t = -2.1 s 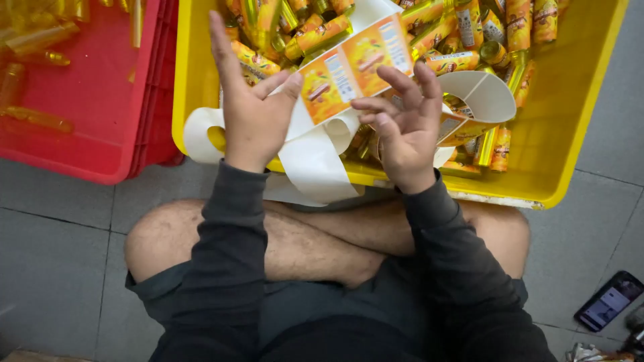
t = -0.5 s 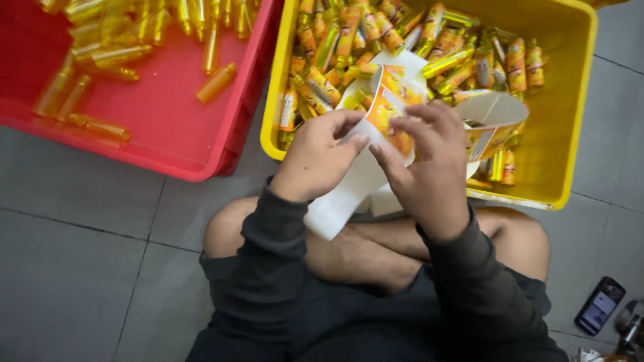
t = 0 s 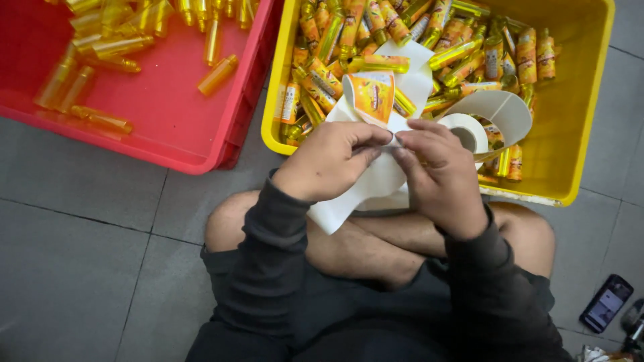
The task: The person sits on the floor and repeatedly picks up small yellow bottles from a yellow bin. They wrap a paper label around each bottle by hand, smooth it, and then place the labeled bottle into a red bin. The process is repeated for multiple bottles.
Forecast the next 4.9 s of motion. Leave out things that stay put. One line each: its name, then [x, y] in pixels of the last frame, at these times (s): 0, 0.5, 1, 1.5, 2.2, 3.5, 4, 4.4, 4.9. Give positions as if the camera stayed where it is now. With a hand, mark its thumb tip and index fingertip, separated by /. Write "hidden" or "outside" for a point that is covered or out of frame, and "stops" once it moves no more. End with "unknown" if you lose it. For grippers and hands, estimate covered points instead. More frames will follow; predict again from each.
long white backing strip of orange labels: [374, 176] [381, 121] [397, 114] stops
orange Passion label: [390, 136] [479, 129] [205, 82] [180, 42] [468, 154] [459, 146] stops
small yellow bottle: hidden hidden hidden hidden [395, 117] [445, 121] stops
orange Passion label: [372, 98] [424, 80] [483, 77] stops
left hand: [372, 153]/[388, 142] [361, 145]/[361, 116] [186, 88]/[171, 61] [212, 98]/[204, 73] [404, 148]/[396, 98] [441, 123]/[440, 104] stops
right hand: [399, 157]/[398, 138] [503, 134]/[508, 122] [222, 85]/[216, 69] [189, 39]/[186, 40] [478, 157]/[482, 155] [467, 142]/[466, 140] [463, 139]/[463, 138] stops

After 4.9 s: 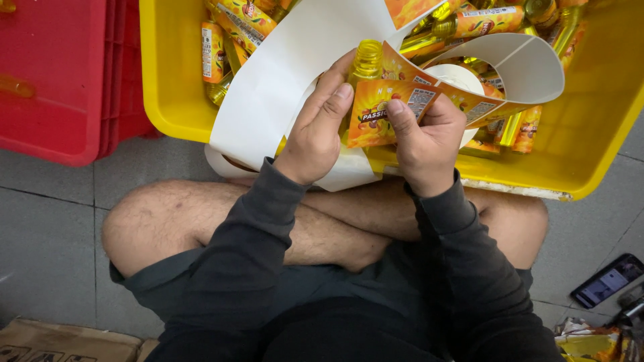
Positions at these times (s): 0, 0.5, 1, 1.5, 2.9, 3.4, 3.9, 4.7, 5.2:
orange Passion label: [388, 114] [384, 108] [368, 110] [372, 106] [368, 106] [370, 103] [364, 108] [357, 106] [373, 95]
small yellow bottle: [361, 86] [360, 89] [343, 94] [344, 91] [340, 91] [345, 89] [346, 97] [341, 96] [354, 103]
left hand: [344, 90]/[360, 51] [364, 111]/[360, 54] [324, 76]/[359, 69] [343, 79]/[363, 59] [345, 82]/[361, 75] [354, 121]/[353, 70] [367, 122]/[364, 86] [350, 120]/[359, 75] [366, 118]/[362, 83]
right hand: [395, 106]/[396, 104] [415, 101]/[406, 109] [395, 104]/[392, 113] [403, 96]/[396, 105] [393, 100]/[389, 111] [400, 94]/[394, 101] [397, 97]/[390, 115] [382, 108]/[376, 91] [370, 130]/[381, 88]

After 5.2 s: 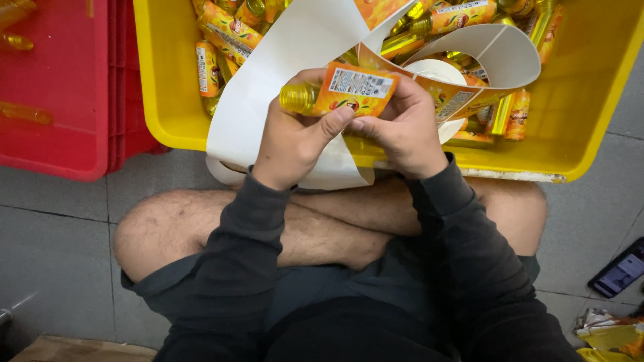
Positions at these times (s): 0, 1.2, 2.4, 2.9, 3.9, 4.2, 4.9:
orange Passion label: [354, 93] [378, 81] [371, 94] [375, 96] [371, 89] [369, 91] [365, 99]
small yellow bottle: [337, 102] [362, 88] [359, 101] [364, 100] [359, 93] [359, 95] [356, 102]
left hand: [347, 116]/[341, 81] [343, 114]/[328, 77] [363, 120]/[343, 86] [351, 107]/[338, 60] [343, 104]/[318, 47] [358, 113]/[325, 53] [364, 111]/[329, 74]
right hand: [356, 128]/[364, 86] [402, 92]/[405, 54] [387, 101]/[406, 61] [403, 99]/[407, 59] [411, 88]/[404, 48] [370, 100]/[393, 57] [360, 107]/[389, 75]

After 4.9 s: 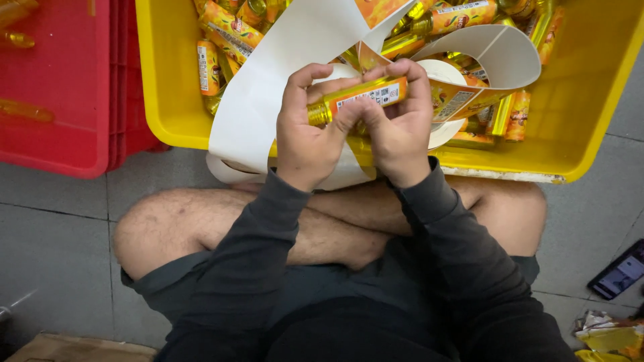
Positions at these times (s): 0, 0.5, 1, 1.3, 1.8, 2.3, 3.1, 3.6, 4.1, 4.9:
long white backing strip of orange labels: [262, 82] [262, 82] [262, 82] [262, 82] [262, 82] [262, 82] [291, 121] [228, 139] [226, 73] [422, 90]
orange Passion label: [366, 98] [370, 100] [367, 102] [373, 106] [368, 101] [359, 45] hidden hidden hidden hidden
small yellow bottle: [357, 101] [359, 103] [357, 102] [361, 105] [355, 101] [343, 37] hidden hidden hidden hidden
orange Passion label: [382, 10] [382, 10] [382, 10] [382, 10] [382, 10] [382, 10] [328, 21] [186, 76] [314, 47] [350, 231]
left hand: [365, 109]/[331, 72] [366, 120]/[323, 65] [327, 98]/[318, 63] [355, 106]/[343, 74] [353, 103]/[337, 69] [272, 67]/[209, 10] [249, 185]/[252, 97] [123, 232]/outside [97, 155]/[33, 53] [343, 202]/[354, 167]
right hand: [361, 105]/[390, 73] [371, 109]/[395, 74] [401, 93]/[395, 63] [382, 106]/[397, 85] [370, 102]/[386, 84] [379, 62]/[386, 30] [366, 35]/[392, 6] [345, 42]/[361, 18] [504, 63]/outside [443, 170]/[496, 113]

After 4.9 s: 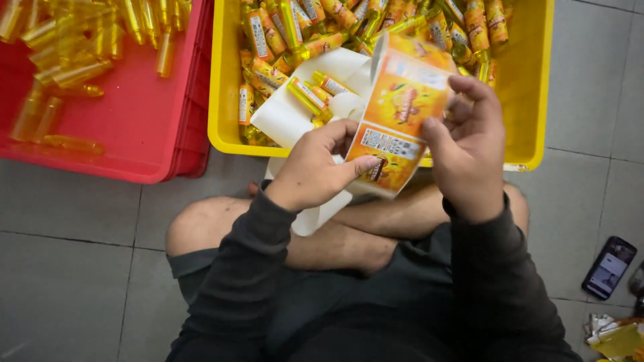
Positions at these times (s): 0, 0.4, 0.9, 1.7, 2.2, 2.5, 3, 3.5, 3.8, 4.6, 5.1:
long white backing strip of orange labels: [402, 106] [380, 92] [382, 88] [351, 142] [289, 118] [405, 60] stops
orange Passion label: [382, 161] [370, 142] [369, 134] [409, 126] [395, 79] [176, 113] outside [4, 54] [15, 45] [357, 80] [464, 115]
small yellow bottle: hidden hidden hidden hidden hidden hidden hidden hidden hidden [322, 59] [405, 97]
left hand: [368, 164]/[372, 139] [357, 145]/[361, 124] [348, 171]/[349, 118] [312, 163]/[321, 108] [260, 138]/[245, 95] [219, 141]/[210, 105] [34, 140]/[16, 115] [115, 79]/[108, 76] [126, 88]/[122, 78] [312, 97]/[310, 62] [395, 122]/[397, 86]
right hand: [431, 129]/[453, 83] [361, 175]/[368, 138] [350, 162]/[354, 140] [439, 116]/[427, 122] [427, 95]/[422, 78] [223, 137]/[225, 125] [77, 100]/[80, 100] [35, 27]/[41, 33] [52, 24]/[54, 28] [380, 76]/[385, 65] [469, 110]/[473, 103]

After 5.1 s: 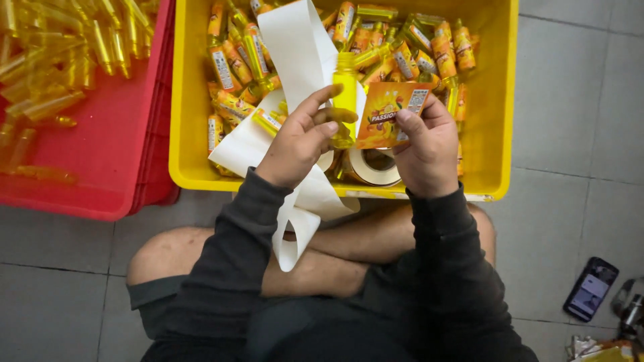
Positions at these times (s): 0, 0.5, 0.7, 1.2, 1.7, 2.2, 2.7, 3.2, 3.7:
orange Passion label: [392, 115] [378, 116] [373, 114] [375, 107] [372, 114] stops
left hand: [334, 124]/[338, 90] [331, 118]/[338, 94] [327, 110]/[331, 87] [334, 105]/[339, 82] [333, 102]/[342, 80] [336, 104]/[345, 81] [336, 107]/[347, 83] [336, 106]/[346, 82] [362, 128]/[357, 84]
right hand: [405, 111]/[411, 104] [390, 113]/[395, 107] [386, 111]/[392, 105] [386, 106]/[390, 98] [379, 113]/[387, 104] stops

